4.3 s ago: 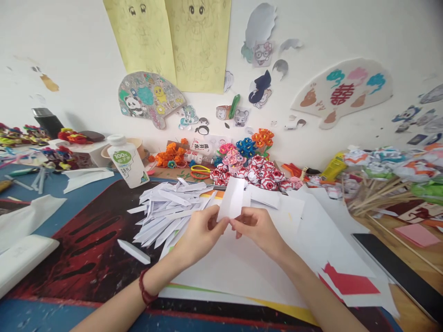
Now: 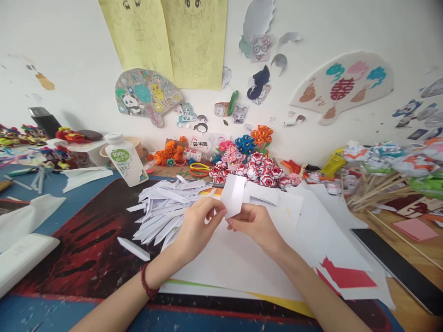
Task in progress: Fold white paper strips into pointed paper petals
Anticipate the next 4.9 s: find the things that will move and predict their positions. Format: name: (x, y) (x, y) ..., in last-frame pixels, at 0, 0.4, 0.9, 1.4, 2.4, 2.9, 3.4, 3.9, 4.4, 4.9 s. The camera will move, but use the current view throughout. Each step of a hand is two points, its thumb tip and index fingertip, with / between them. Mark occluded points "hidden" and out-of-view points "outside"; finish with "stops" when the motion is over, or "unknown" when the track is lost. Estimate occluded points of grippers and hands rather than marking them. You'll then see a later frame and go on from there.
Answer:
white paper strip: (233, 196) (234, 196) (234, 195) (238, 198) (237, 199) (237, 197) (240, 195) (243, 194) (240, 196) (239, 200)
left hand: (222, 211)/(223, 214) (224, 212)/(225, 214) (226, 212)/(225, 212) (228, 215)/(227, 217) (224, 215)/(224, 221) (226, 210)/(223, 218) (229, 210)/(224, 218) (234, 214)/(229, 224) (228, 213)/(222, 225) (223, 209)/(220, 226)
right hand: (228, 221)/(224, 213) (228, 221)/(225, 214) (228, 222)/(224, 215) (231, 218)/(228, 221) (228, 220)/(228, 228) (230, 218)/(230, 224) (232, 215)/(233, 221) (234, 213)/(237, 222) (232, 215)/(232, 222) (229, 220)/(230, 225)

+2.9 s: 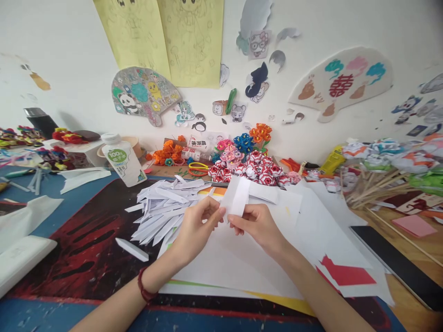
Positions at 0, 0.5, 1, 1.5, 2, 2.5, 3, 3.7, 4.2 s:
white paper strip: (236, 196) (238, 194) (241, 193) (239, 195) (237, 199) (232, 213) (229, 227) stops
left hand: (225, 209)/(222, 217) (227, 210)/(223, 217) (233, 213)/(228, 223) (227, 213)/(221, 224) (222, 209)/(219, 226) (222, 209)/(219, 222) (218, 208)/(214, 220) (220, 206)/(219, 214) (225, 208)/(222, 216)

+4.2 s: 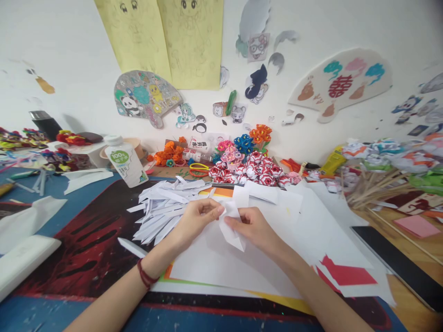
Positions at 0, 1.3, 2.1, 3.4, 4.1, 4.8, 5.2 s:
white paper strip: (232, 225) (235, 232) (236, 232) (228, 196) stops
left hand: (226, 208)/(222, 216) (225, 210)/(224, 216) (226, 210)/(223, 220) (224, 205)/(220, 206) (232, 218)/(225, 225) (220, 216)/(226, 220) (221, 211)/(218, 199)
right hand: (224, 219)/(226, 228) (227, 219)/(235, 231) (228, 219)/(239, 230) (230, 211)/(227, 208) (232, 206)/(235, 221) (231, 209)/(239, 222) (229, 211)/(230, 220)

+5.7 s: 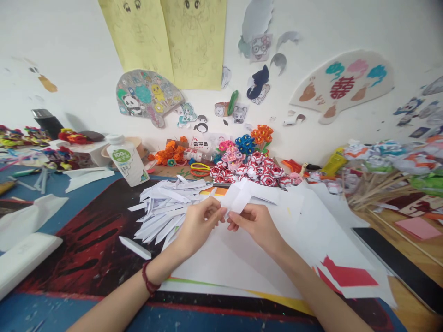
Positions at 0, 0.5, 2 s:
left hand: (226, 209)/(222, 216) (227, 210)/(223, 218) (235, 216)/(230, 225)
right hand: (229, 213)/(227, 216) (230, 212)/(226, 217) (235, 209)/(237, 222)

